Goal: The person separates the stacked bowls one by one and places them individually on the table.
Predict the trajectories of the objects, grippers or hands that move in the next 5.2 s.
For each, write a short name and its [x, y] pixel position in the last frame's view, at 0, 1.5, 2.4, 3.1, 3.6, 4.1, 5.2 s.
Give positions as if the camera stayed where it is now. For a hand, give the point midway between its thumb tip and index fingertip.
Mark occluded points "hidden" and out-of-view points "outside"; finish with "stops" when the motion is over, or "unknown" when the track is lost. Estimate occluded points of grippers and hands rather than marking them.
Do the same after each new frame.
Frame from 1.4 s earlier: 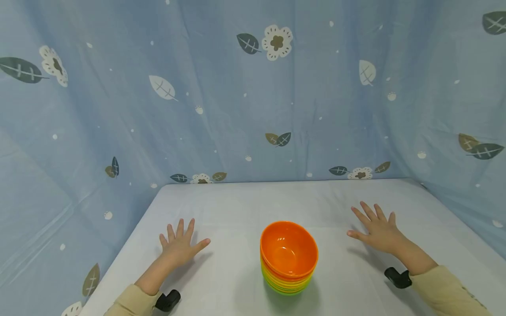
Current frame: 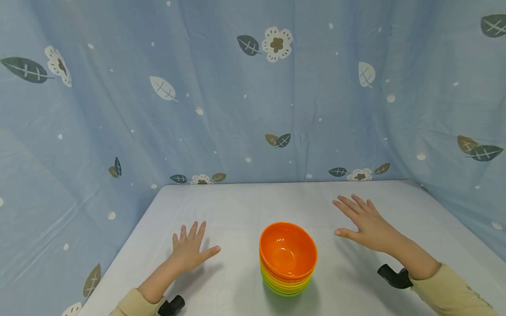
orange plastic bowl: [289, 250] [289, 250] [288, 251] [289, 250] [289, 247] [296, 235] [329, 202]
left hand: [208, 237] [253, 254] [268, 262] stops
right hand: [334, 219] [309, 239] [300, 247] [294, 248] [296, 243] [304, 232] [339, 201]

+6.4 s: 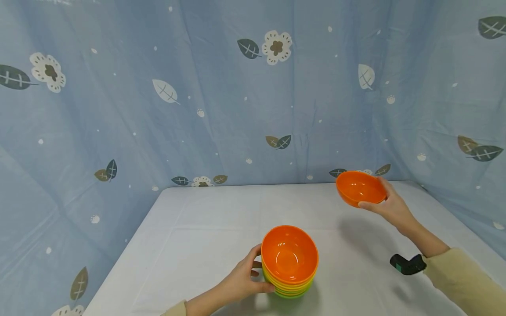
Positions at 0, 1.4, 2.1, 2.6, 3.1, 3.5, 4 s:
orange plastic bowl: [361, 190] [372, 199] [375, 199] stops
right hand: [371, 190] [383, 198] unknown

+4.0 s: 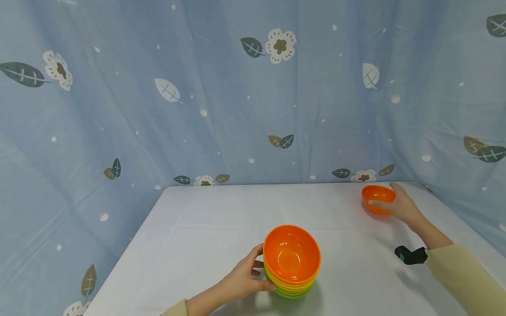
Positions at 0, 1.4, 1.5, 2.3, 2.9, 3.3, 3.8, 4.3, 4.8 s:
orange plastic bowl: [292, 255] [292, 255] [292, 255] [292, 255] [291, 253] [291, 253] [291, 253] [293, 249] [298, 233]
right hand: [383, 192] [341, 219] [336, 223] [310, 249] [299, 253] [298, 253] [298, 253] [301, 247] [307, 233]

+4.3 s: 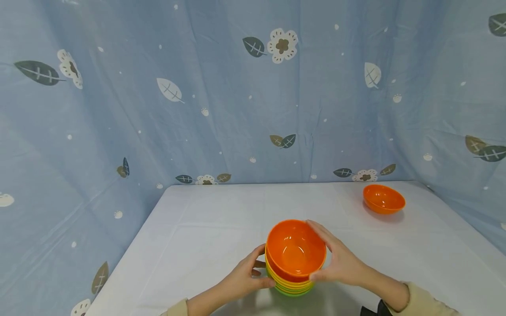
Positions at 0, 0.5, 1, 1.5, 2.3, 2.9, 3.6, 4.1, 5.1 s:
orange plastic bowl: [296, 248] [300, 232] [302, 215] [305, 205] [309, 197] [311, 197] [312, 199] [311, 200] [305, 199]
right hand: [304, 247] [310, 233] [312, 216] [315, 204] [317, 197] [318, 197] [318, 197] [318, 199] [312, 202]

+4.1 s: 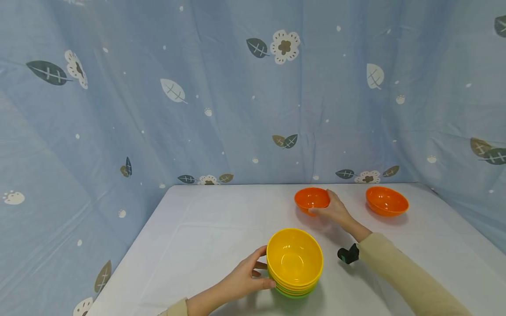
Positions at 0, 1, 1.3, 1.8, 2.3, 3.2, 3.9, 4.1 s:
left hand: [274, 264] [273, 264] [273, 263] [271, 262] [267, 258] [266, 253] [275, 252] [277, 252]
right hand: [320, 200] [314, 203] [313, 203] [317, 202] [321, 210] [318, 240] [309, 259] [308, 263]

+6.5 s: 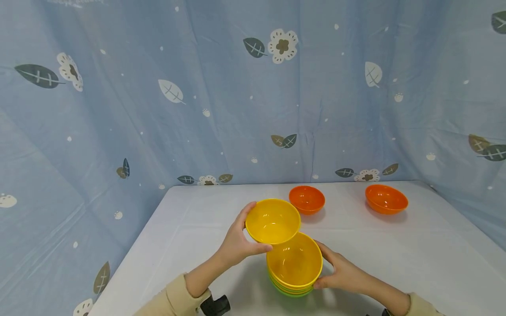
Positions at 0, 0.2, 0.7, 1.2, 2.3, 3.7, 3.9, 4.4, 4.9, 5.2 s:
yellow plastic bowl: [273, 222] [267, 217] [260, 208] [254, 205] [248, 206] [246, 209] [246, 207] [246, 203] stops
left hand: [263, 224] [258, 218] [251, 210] [245, 206] [240, 205] [237, 208] [237, 207] [236, 205] stops

